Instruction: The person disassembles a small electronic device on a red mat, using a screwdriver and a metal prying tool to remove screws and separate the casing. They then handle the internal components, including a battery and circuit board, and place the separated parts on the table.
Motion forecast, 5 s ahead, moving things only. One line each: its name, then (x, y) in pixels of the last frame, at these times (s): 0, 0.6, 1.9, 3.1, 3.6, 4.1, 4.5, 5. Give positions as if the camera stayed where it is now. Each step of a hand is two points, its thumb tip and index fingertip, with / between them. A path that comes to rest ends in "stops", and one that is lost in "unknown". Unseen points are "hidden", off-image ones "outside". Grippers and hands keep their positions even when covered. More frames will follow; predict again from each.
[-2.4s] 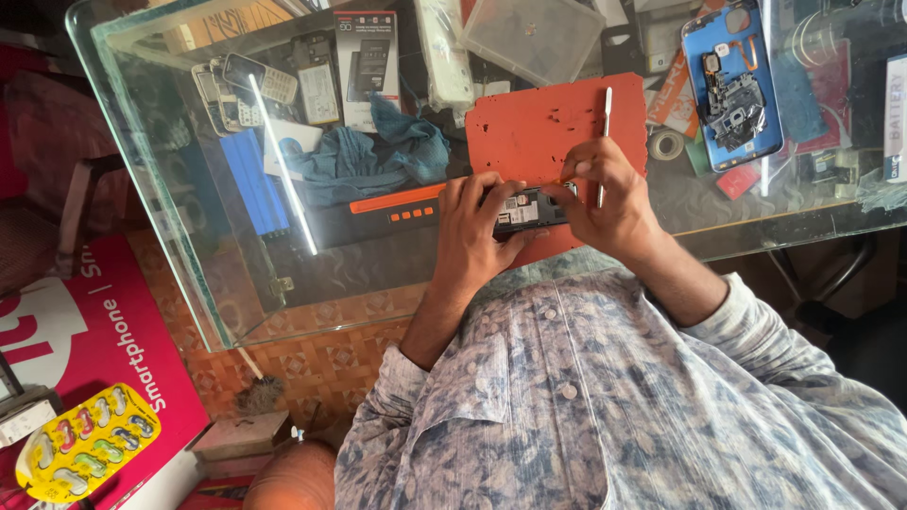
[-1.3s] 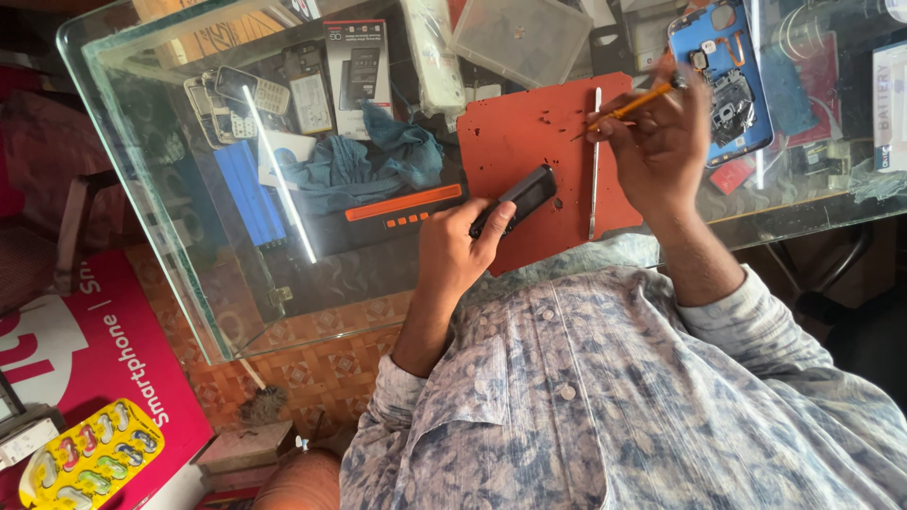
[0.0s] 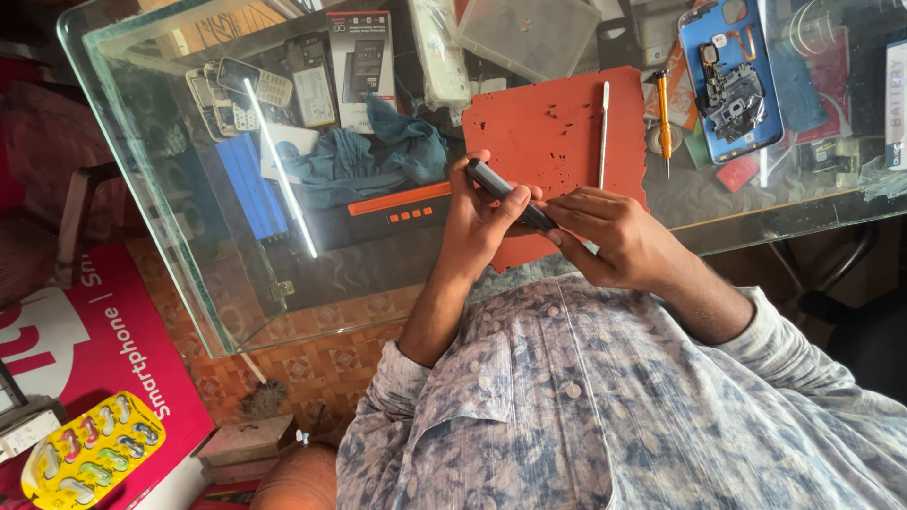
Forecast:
black keypad phone body with circuit board: (509, 195) (510, 198) (514, 200) (537, 207) (546, 208) (545, 204) (505, 189) (502, 192)
left hand: (520, 193)/(491, 154) (518, 193)/(485, 167) (520, 204)/(494, 140) (547, 232)/(518, 166) (563, 243)/(524, 176) (534, 224)/(535, 154) (518, 192)/(460, 139) (520, 189)/(470, 169)
right hand: (556, 238)/(542, 207) (563, 230)/(543, 196) (561, 253)/(532, 201) (570, 221)/(554, 182) (569, 221)/(552, 178) (579, 213)/(569, 176) (563, 217)/(560, 191) (562, 210)/(548, 185)

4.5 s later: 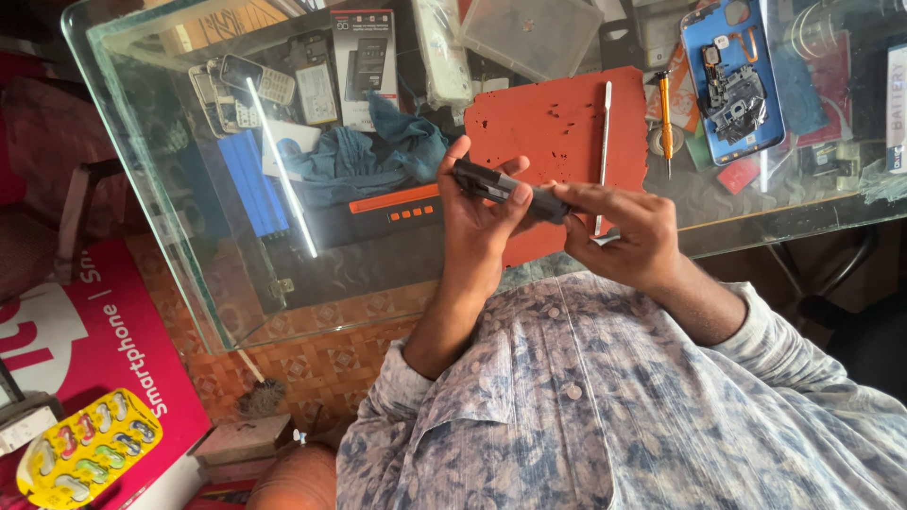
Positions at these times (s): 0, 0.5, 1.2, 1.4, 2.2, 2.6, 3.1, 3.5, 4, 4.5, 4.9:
black keypad phone body with circuit board: (510, 188) (507, 191) (504, 193) (505, 192) (507, 192) (536, 175) (538, 187) (519, 182) (521, 181) stops
left hand: (524, 192)/(466, 138) (525, 189)/(476, 169) (524, 190)/(474, 167) (520, 192)/(473, 165) (512, 196)/(491, 154) (529, 175)/(518, 133) (531, 182)/(524, 142) (518, 193)/(500, 124) (507, 198)/(482, 124) (505, 200)/(481, 120) (498, 211)/(493, 130)
right hand: (568, 217)/(566, 192) (567, 211)/(554, 185) (565, 215)/(544, 190) (563, 211)/(546, 182) (560, 251)/(531, 205) (600, 224)/(567, 177) (592, 221)/(565, 181) (582, 234)/(552, 188) (573, 214)/(559, 183) (574, 210)/(558, 188) (580, 205)/(564, 184)

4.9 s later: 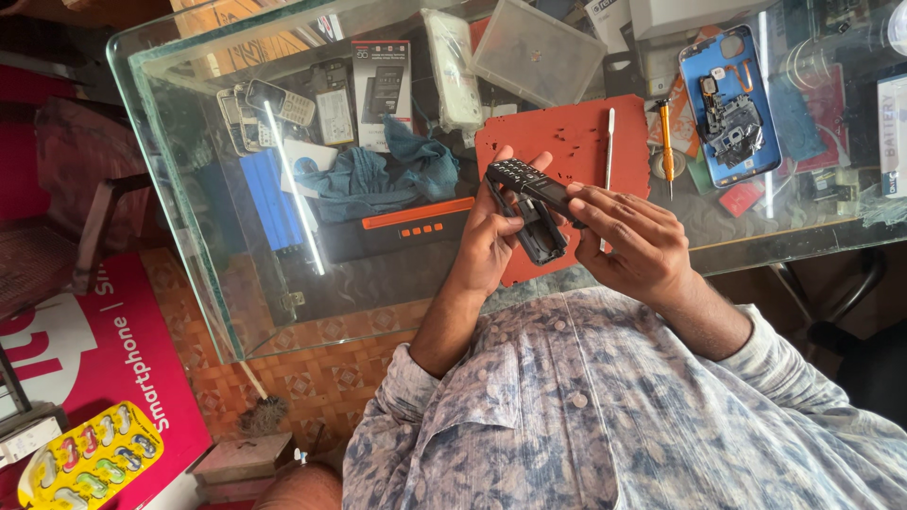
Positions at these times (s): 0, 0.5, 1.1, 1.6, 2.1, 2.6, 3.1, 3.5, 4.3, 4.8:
black keypad phone body with circuit board: (539, 190) (576, 170) (593, 179) (577, 203) (578, 208) (565, 204) (543, 173) (520, 209) (530, 199) (541, 202)
dark grey phone rear housing: (530, 227) (511, 219) (449, 167) (441, 179) stops
orange precision screwdriver: (666, 144) (666, 144) (666, 144) (666, 144) (666, 144) (666, 144) (666, 144) (666, 144) (667, 132) (630, 159)
left hand: (511, 223)/(506, 146) (494, 211)/(536, 180) (467, 190)/(446, 151) (579, 253)/(557, 191) (576, 247)/(553, 210) (569, 237)/(546, 175) (526, 192)/(504, 153) (525, 207)/(514, 171) (531, 210)/(528, 170) (542, 213)/(544, 177)
right hand: (593, 218)/(578, 197) (632, 174)/(637, 142) (661, 150)/(646, 131) (631, 161)/(617, 146) (626, 161)/(612, 155) (595, 212)/(583, 157) (582, 218)/(575, 188) (617, 177)/(639, 163) (665, 159)/(685, 146) (617, 173)/(682, 136)

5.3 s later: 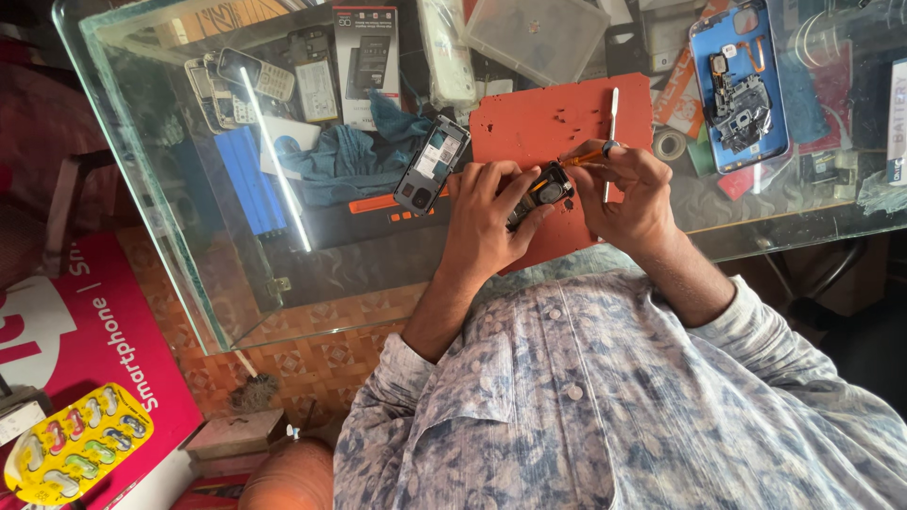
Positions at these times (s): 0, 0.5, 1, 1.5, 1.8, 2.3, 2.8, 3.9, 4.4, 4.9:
orange precision screwdriver: (585, 157) (582, 160) (577, 160) (576, 159) (566, 169) (562, 164) hidden (571, 161) (604, 140) (601, 149)
left hand: (553, 212)/(537, 171) (553, 211)/(537, 171) (553, 210)/(537, 171) (553, 211)/(537, 170) (552, 209)/(537, 170) (551, 210)/(536, 169) (549, 206)/(536, 169) (551, 207)/(536, 170) (547, 183)/(540, 162) (527, 176)/(540, 156)
right hand: (577, 171)/(616, 150) (574, 172)/(612, 151) (575, 173)/(605, 150) (575, 171)/(612, 152) (562, 178)/(595, 165) (553, 175)/(582, 154) (568, 162)/(586, 151) (563, 178)/(586, 153) (590, 153)/(642, 114) (580, 164)/(621, 132)

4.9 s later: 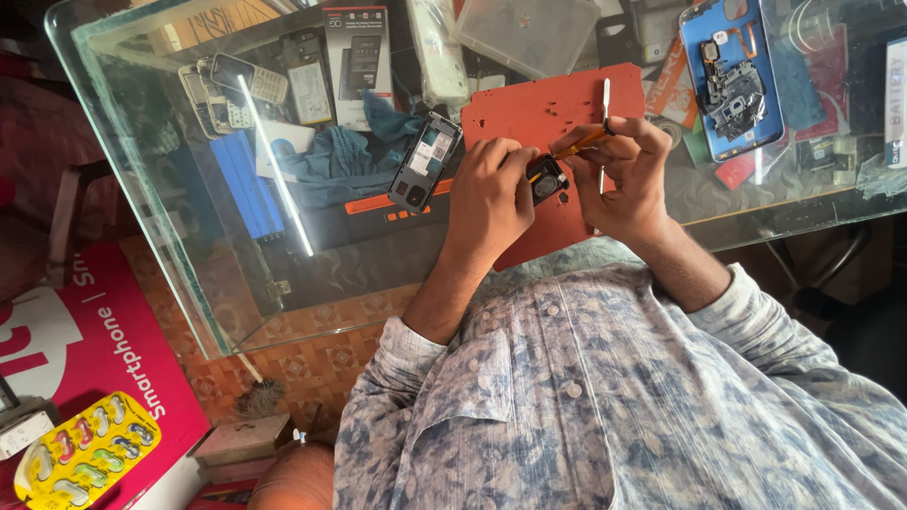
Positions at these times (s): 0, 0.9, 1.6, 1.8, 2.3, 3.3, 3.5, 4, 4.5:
black keypad phone body with circuit board: (539, 181) (535, 180) (533, 176) (534, 175) (535, 169) stops
orange precision screwdriver: (582, 142) (614, 152) (604, 121) (605, 118) (603, 117) (616, 131) (623, 136) (594, 162) (588, 157)
left hand: (520, 172)/(532, 152) (561, 205)/(529, 163) (547, 197)/(538, 156) (547, 197)/(540, 156) (552, 198)/(556, 164) (548, 181)/(551, 151) (549, 182)/(547, 137) (553, 181)/(524, 130) (544, 179)/(522, 136)
right hand: (572, 159)/(612, 125) (598, 162)/(654, 131) (588, 142)/(643, 97) (588, 131)/(641, 90) (588, 126)/(639, 83) (596, 149)/(657, 115) (604, 146)/(663, 114) (559, 179)/(579, 159) (551, 180)/(575, 156)

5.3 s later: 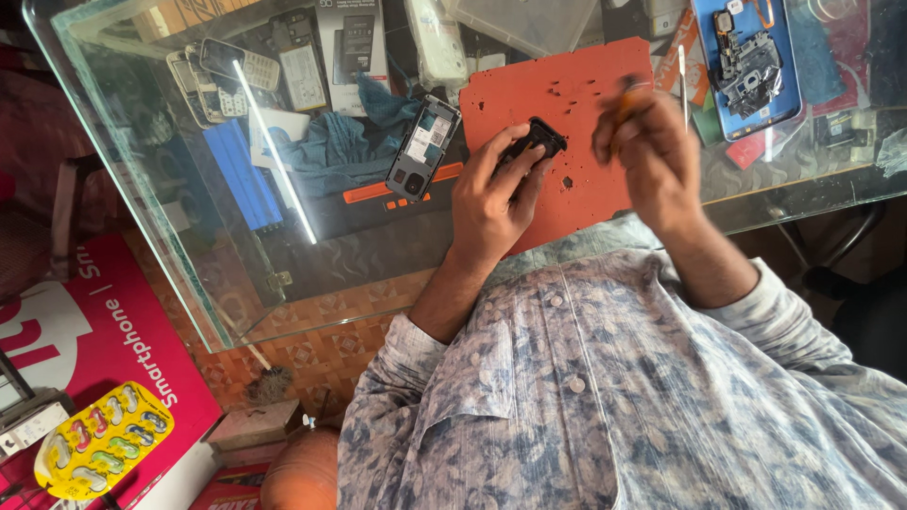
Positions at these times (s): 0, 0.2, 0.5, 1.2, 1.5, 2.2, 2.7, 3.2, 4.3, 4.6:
black keypad phone body with circuit board: (529, 150) (529, 149) (532, 148) (531, 149) (532, 154) (527, 156) (526, 154) (527, 155) (511, 160) (510, 158)
orange precision screwdriver: (621, 116) (638, 115) (609, 136) (561, 148) (568, 146) (575, 138) (566, 144) (606, 121) (587, 149) (593, 145)
left hand: (545, 164)/(537, 148) (542, 163)/(536, 147) (532, 158)/(533, 148) (533, 163)/(531, 150) (515, 160)/(526, 141) (501, 165)/(511, 138) (502, 168)/(512, 145) (503, 167)/(515, 135) (514, 191)/(509, 148) (518, 182)/(512, 146)
right hand: (619, 130)/(608, 113) (638, 116)/(674, 88) (606, 140)/(651, 127) (563, 160)/(571, 155) (570, 159)/(585, 147) (559, 152)/(593, 122) (577, 154)/(589, 139) (597, 130)/(642, 98) (597, 165)/(585, 127) (605, 159)/(595, 119)

